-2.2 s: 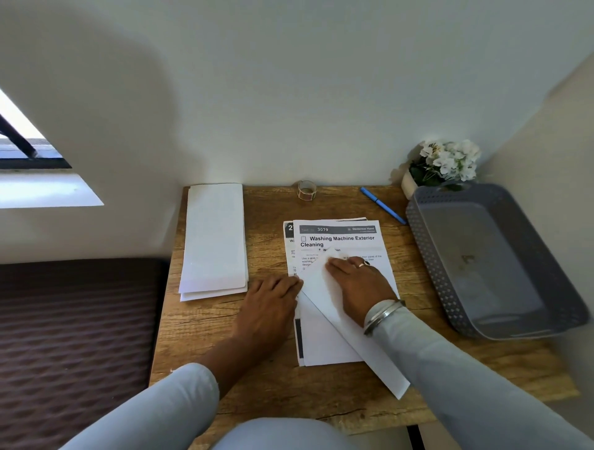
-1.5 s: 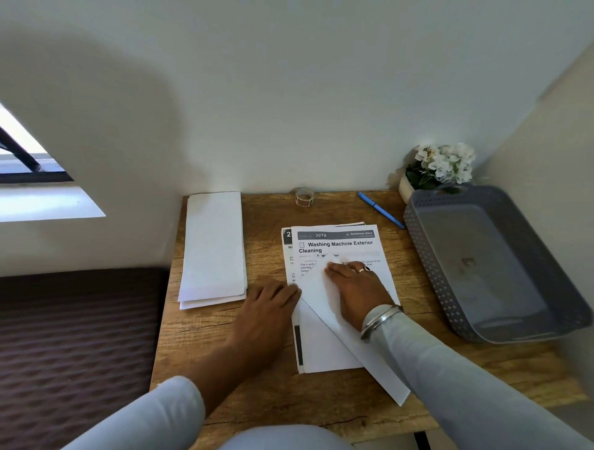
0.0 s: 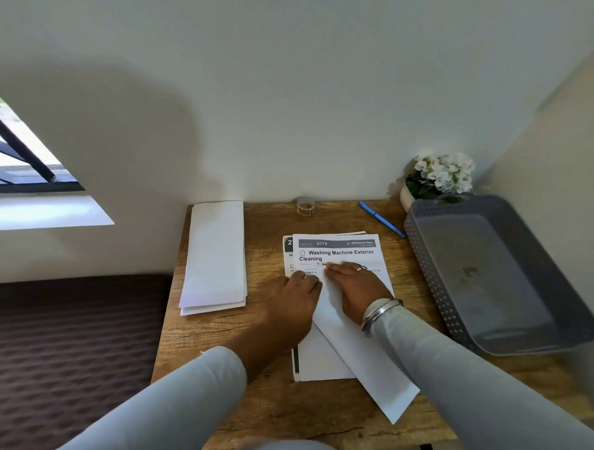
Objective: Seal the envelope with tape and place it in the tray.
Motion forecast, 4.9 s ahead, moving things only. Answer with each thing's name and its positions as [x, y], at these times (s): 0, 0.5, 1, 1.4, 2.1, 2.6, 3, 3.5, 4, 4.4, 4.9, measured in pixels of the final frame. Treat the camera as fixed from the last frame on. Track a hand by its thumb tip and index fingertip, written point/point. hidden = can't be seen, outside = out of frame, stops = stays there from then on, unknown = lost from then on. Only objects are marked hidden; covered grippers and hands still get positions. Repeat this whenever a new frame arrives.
white envelope: [355, 345] [353, 360] [350, 365] [357, 332] stops
small tape roll: [305, 206] [305, 206] [305, 206] [305, 206] [305, 206] [308, 211] [336, 229] [332, 239] [330, 239] [325, 235] [309, 209]
small pink piece of tape: hidden hidden hidden hidden hidden hidden hidden hidden hidden [336, 237] [343, 251]
left hand: [306, 305]/[315, 279] [295, 327]/[302, 288] [294, 323]/[304, 286] [298, 318]/[303, 290] [298, 226]/[301, 213] [304, 214]/[304, 206] [334, 233]/[332, 234] [334, 253]/[335, 243] [329, 253]/[332, 246] [325, 246]/[323, 242] [308, 215]/[311, 206]
right hand: [341, 293]/[325, 265] [316, 304]/[305, 284] [323, 311]/[307, 280] [341, 289]/[326, 267] [344, 275]/[331, 268] [348, 278]/[333, 269] [342, 239]/[342, 229] [338, 245]/[340, 238] [340, 242]/[343, 239] [337, 247]/[339, 248] [348, 249]/[351, 252]

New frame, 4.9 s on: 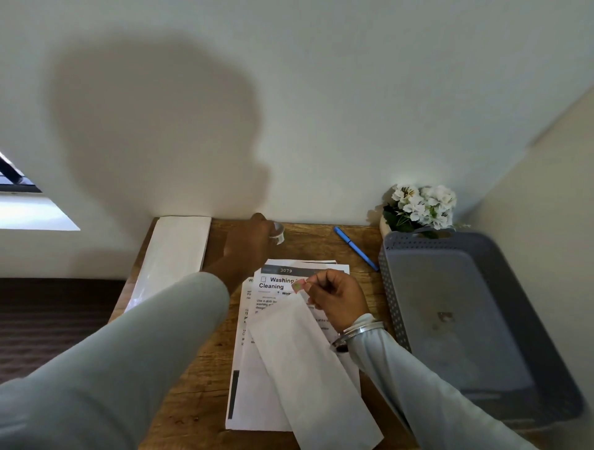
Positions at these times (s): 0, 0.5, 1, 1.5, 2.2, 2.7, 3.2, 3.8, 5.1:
small pink piece of tape: [299, 285] [310, 268] [301, 280] [303, 297] [294, 301] [295, 299] [295, 300] [297, 301] hidden
left hand: [274, 238]/[279, 229] [281, 237]/[281, 231] [300, 282]/[295, 276] [283, 287]/[287, 274] [283, 299]/[288, 291] [288, 295]/[292, 292] [295, 295]/[293, 297] [292, 293]/[290, 296] [280, 324]/[283, 301]
right hand: [304, 283]/[307, 287] [312, 269]/[313, 270] [304, 283]/[308, 280] [313, 298]/[311, 293] [299, 304]/[299, 302] [297, 303]/[300, 300] [301, 305]/[300, 302] [305, 311]/[296, 307] [300, 318]/[295, 292]

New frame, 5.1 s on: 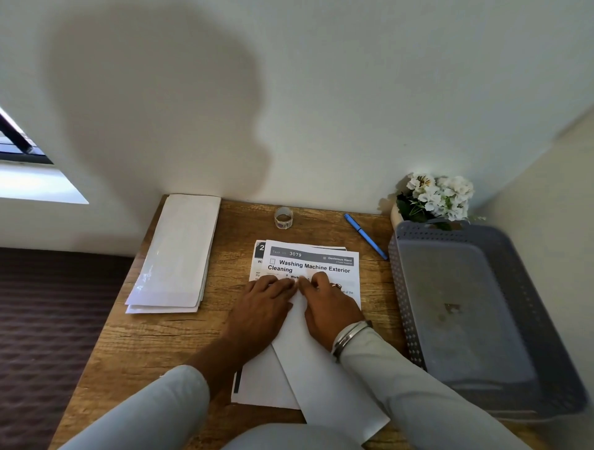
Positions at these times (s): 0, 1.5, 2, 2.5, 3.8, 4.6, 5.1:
right hand: [307, 302]/[303, 277] [307, 313]/[302, 279] [310, 317]/[300, 283] [309, 318]/[299, 283] [306, 321]/[301, 278] [310, 328]/[300, 286] [313, 330]/[301, 293]

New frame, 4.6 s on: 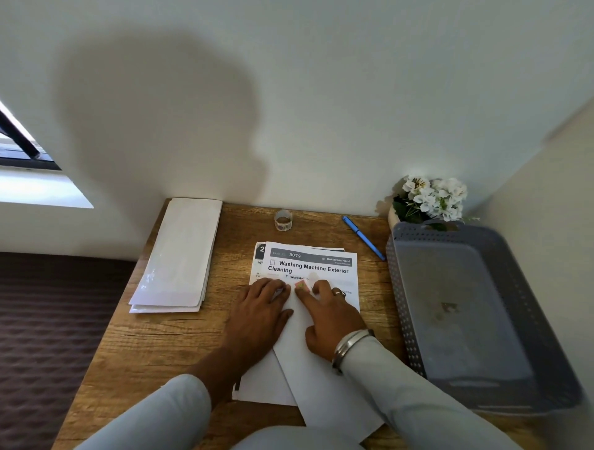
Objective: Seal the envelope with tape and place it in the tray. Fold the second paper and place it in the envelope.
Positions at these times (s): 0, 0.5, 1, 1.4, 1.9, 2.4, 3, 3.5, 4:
white envelope: [319, 365] [319, 365] [313, 370] [301, 335] [329, 311] [451, 300] [433, 313] [438, 310] [438, 310]
small pink piece of tape: [302, 286] [302, 286] [298, 289] [304, 252] [343, 222] [465, 220] [432, 250] stops
left hand: [290, 309]/[283, 290] [288, 313]/[283, 290] [279, 314]/[273, 300] [266, 273]/[266, 274] [298, 242]/[295, 251] [380, 243]/[375, 260] [388, 272]/[383, 282] [319, 267]/[318, 270] [278, 314]/[272, 272]
right hand: [310, 326]/[299, 285] [312, 329]/[301, 292] [304, 335]/[311, 290] [320, 313]/[323, 307] [365, 301]/[370, 290] [485, 295]/[489, 284] [446, 311]/[452, 297] [375, 267]/[380, 246] [279, 324]/[279, 287]

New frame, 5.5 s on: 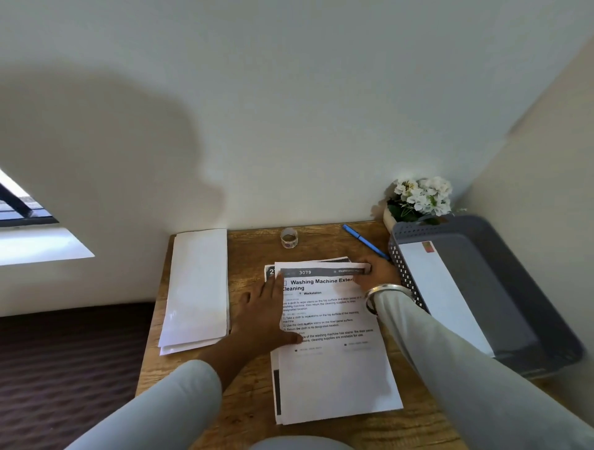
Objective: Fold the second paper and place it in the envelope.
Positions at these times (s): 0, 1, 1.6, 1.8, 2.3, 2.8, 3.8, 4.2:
printed washing machine cleaning sheet: [332, 334] [328, 341] [321, 338] [318, 338] [324, 337] [323, 334] [330, 335] [327, 330]
left hand: [304, 330]/[279, 270] [306, 329]/[306, 307] [307, 316]/[291, 288] [308, 317]/[288, 290] [320, 313]/[297, 284] [295, 316]/[278, 288] [298, 314]/[286, 277] [295, 295]/[292, 289]
right hand: [355, 275]/[353, 263] [321, 311]/[318, 284] [330, 309]/[329, 281] [316, 313]/[313, 282] [343, 304]/[344, 275] [335, 305]/[340, 275] [345, 302]/[342, 272] [346, 290]/[338, 272]

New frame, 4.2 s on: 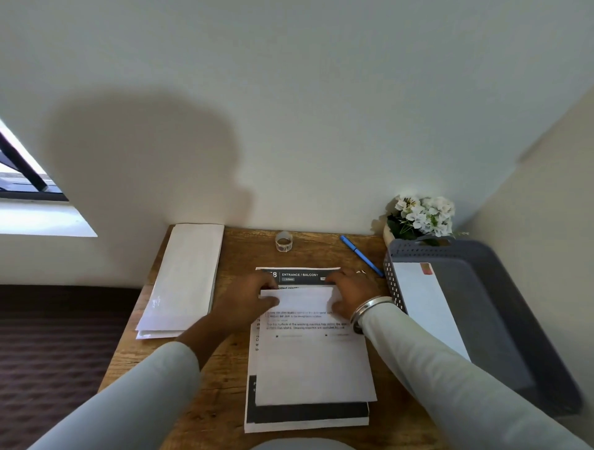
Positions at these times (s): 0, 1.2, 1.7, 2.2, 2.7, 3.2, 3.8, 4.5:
printed washing machine cleaning sheet: [311, 341] [306, 328] [307, 327] [299, 331] [296, 335] stops
left hand: [279, 299]/[277, 292] [289, 324]/[277, 296] [291, 308]/[285, 280] [277, 320]/[270, 294] [273, 325]/[272, 292] [281, 340]/[285, 305] [261, 349]/[264, 315] [268, 319]/[277, 292]
right hand: [332, 301]/[327, 281] [324, 313]/[334, 284] [328, 313]/[337, 284] [320, 321]/[338, 293] [318, 349]/[333, 320] [307, 352]/[309, 323] [285, 332]/[290, 307] [294, 322]/[300, 293]

